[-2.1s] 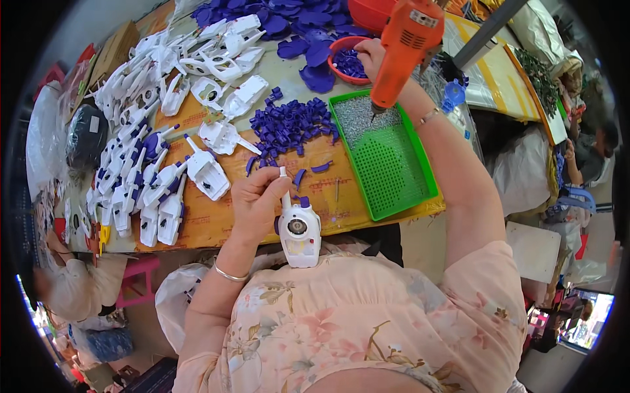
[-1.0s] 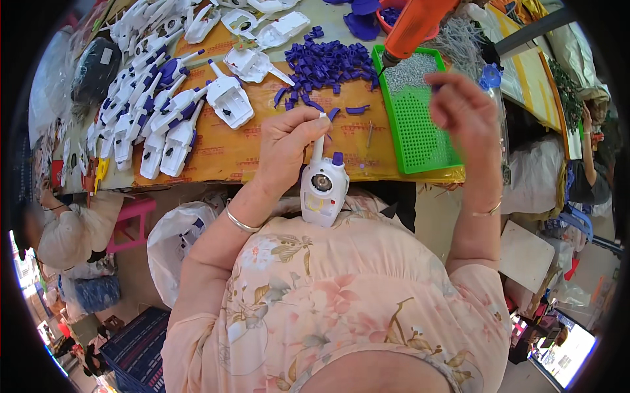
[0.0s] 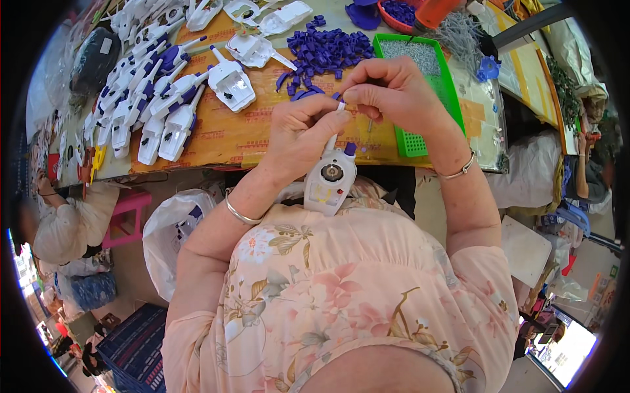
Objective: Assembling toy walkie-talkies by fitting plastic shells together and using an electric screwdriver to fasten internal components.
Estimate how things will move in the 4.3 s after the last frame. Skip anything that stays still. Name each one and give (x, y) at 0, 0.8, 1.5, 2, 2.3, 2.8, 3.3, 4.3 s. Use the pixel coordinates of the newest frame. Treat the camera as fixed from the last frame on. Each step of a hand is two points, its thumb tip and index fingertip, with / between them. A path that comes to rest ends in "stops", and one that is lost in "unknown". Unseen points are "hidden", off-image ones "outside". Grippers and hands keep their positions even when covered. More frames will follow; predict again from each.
white toy walkie-talkie with purple knob: (330, 180) (331, 184) (330, 191) (330, 185) (332, 187) (324, 173) (324, 108) (275, 98)
small purple antenna cap: (341, 98) (343, 108) hidden hidden hidden (328, 99) (300, 36) (216, 60)
left hand: (344, 117)/(346, 117) (346, 123)/(344, 126) (345, 130)/(339, 133) (344, 135)/(344, 137) (345, 138)/(339, 144) (333, 118)/(334, 124) (276, 72)/(284, 68) (260, 86)/(264, 69)
right hand: (347, 94)/(344, 95) (345, 102)/(345, 104) (340, 117)/(345, 124) (342, 108)/(348, 113) (337, 120)/(354, 122) (364, 85)/(354, 103) (344, 132)/(329, 130) (305, 115)/(293, 94)

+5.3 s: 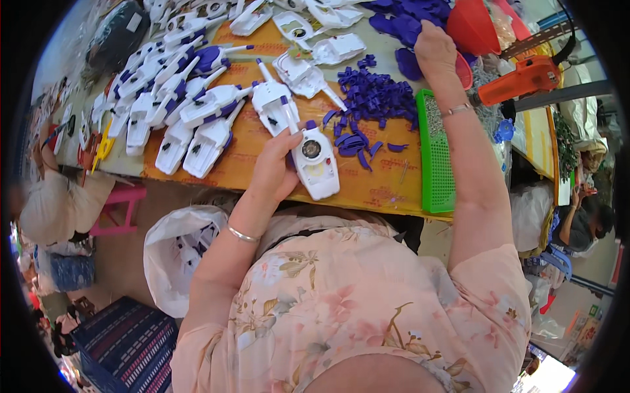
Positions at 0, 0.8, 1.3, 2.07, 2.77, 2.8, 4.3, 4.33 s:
white toy walkie-talkie with purple knob: (314, 159) (323, 138) (323, 136) (326, 165) (357, 149) (358, 147) hidden hidden
small purple antenna cap: (285, 100) (277, 105) (264, 100) (240, 150) (430, 115) (431, 117) hidden hidden
purple plastic face cover: hidden (339, 152) (334, 152) (327, 179) (365, 156) (365, 154) hidden hidden
left hand: (297, 133)/(314, 124) (316, 138)/(321, 107) (329, 155)/(328, 109) (327, 196)/(324, 141) (355, 191)/(350, 155) (354, 189)/(349, 157) (291, 72)/(295, 45) (293, 73)/(295, 44)
right hand: (420, 35)/(418, 28) (339, 176)/(357, 140) (349, 169)/(361, 137) (354, 190)/(362, 164) (389, 152)/(376, 137) (388, 151)/(375, 137) (363, 188)/(366, 180) (363, 188)/(366, 180)

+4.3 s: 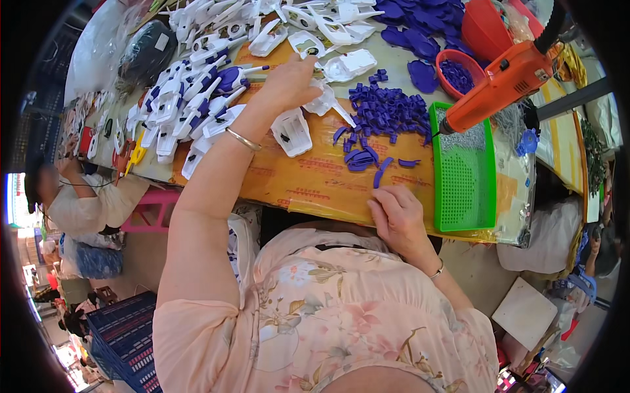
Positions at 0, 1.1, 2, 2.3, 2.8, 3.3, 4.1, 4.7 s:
white back shell with battery compartment: (318, 97) (345, 153) (341, 167) (316, 163) (319, 164) (337, 157) (345, 161) (347, 181)
white front shell with speaker: (307, 46) (402, 190) (382, 235) stops
small wired circuit board: hidden (388, 162) (372, 172) (367, 175) (365, 174) (362, 183) (374, 168) (374, 179)
left hand: (311, 89)/(313, 61) (332, 124)/(370, 132) (340, 166)/(339, 150) (307, 144)/(322, 142) (312, 148)/(328, 145) (357, 181)/(353, 158) (360, 165)/(366, 143) (346, 189)/(363, 157)
right hand: (375, 203)/(378, 196) (382, 189)/(406, 151) (349, 181)/(359, 175) (401, 168)/(405, 156) (388, 165)/(373, 156) (375, 172)/(367, 168) (384, 151)/(376, 138) (386, 172)/(387, 162)

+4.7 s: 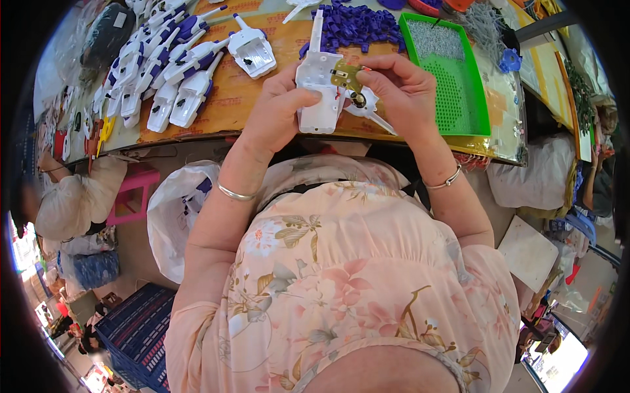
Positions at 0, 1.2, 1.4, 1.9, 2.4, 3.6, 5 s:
white back shell with battery compartment: (319, 92) (335, 107) (339, 112) (336, 116) (335, 117) (338, 120) (337, 113)
white front shell with speaker: (361, 101) (361, 101) (361, 101) (361, 101) (361, 101) (372, 119) (366, 123)
small wired circuit board: (348, 78) (345, 87) (345, 92) (337, 90) (336, 92) (339, 96) (334, 89)
orange electric screwdriver: (459, 4) (459, 4) (459, 4) hidden hidden (486, 33) hidden
left hand: (319, 96)/(333, 65) (334, 100)/(345, 82) (337, 104)/(348, 86) (329, 98)/(345, 88) (330, 100)/(340, 90) (332, 104)/(349, 89) (326, 98)/(339, 80)
right hand: (361, 76)/(360, 65) (357, 81)/(361, 76) (355, 85)/(361, 82) (352, 92)/(355, 81) (354, 91)/(357, 82) (499, 33)/outside (366, 106)/(371, 110)

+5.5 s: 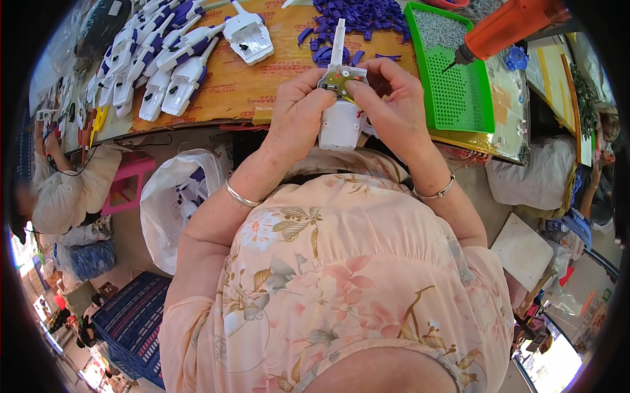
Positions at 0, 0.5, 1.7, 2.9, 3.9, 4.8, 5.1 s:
white back shell with battery compartment: (341, 108) (340, 106) (336, 105) (342, 100) (351, 100) stops
white front shell with speaker: (368, 126) (371, 128) (374, 107) (379, 107) stops
orange electric screwdriver: (510, 26) (510, 26) outside (511, 58) (468, 40) (452, 47) (452, 35)
left hand: (330, 93)/(348, 81) (340, 86)/(352, 74) (337, 87)/(348, 79) (344, 81)/(351, 72) (353, 81)/(361, 75) stops
right hand: (349, 86)/(355, 76) (370, 78)/(380, 58) outside (504, 35)/(505, 44) (415, 43)/(454, 24) (378, 28)/(413, 17) (429, 21)/(426, 2)

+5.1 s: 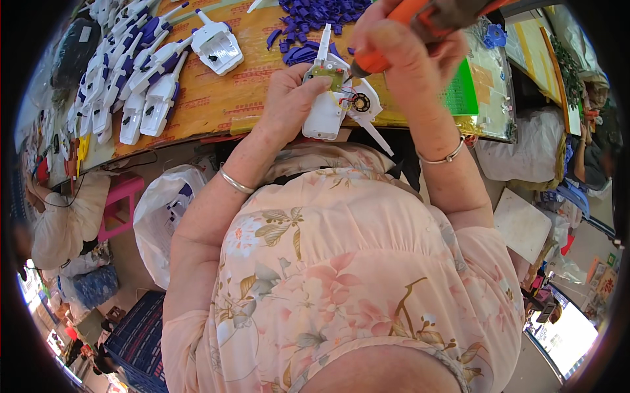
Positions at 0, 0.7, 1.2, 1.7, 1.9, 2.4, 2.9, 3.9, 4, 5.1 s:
white back shell with battery compartment: (326, 100) (322, 111) (322, 118) (325, 122) (327, 123) (328, 125) (328, 126) (320, 121) (320, 121) (315, 127)
white front shell with speaker: (361, 102) (358, 126) (353, 135) (357, 136) (358, 137) (358, 138) (358, 138) (355, 139) (354, 140) (353, 147)
small wired circuit board: (327, 79) (326, 86) (325, 93) (323, 98) (323, 99) (324, 100) (323, 103) (320, 97) (319, 98) (315, 103)
orange electric screwdriver: (423, 22) hidden hidden (405, 14) stops
left hand: (328, 81)/(337, 75) (319, 91)/(334, 75) (314, 77)/(316, 74) (311, 81)/(313, 80) (311, 81)/(313, 80) (311, 80)/(317, 80) (309, 85)/(314, 85) (312, 93)/(317, 81) (312, 92)/(316, 82) (302, 93)/(307, 90)
right hand: (395, 11)/outside (338, 88)/(334, 74) (337, 92)/(329, 81) (337, 96)/(330, 85) (336, 96)/(330, 86) (337, 98)/(330, 90) (335, 99)/(329, 92) (328, 97)/(320, 88) (327, 97)/(320, 86) (323, 105)/(318, 90)

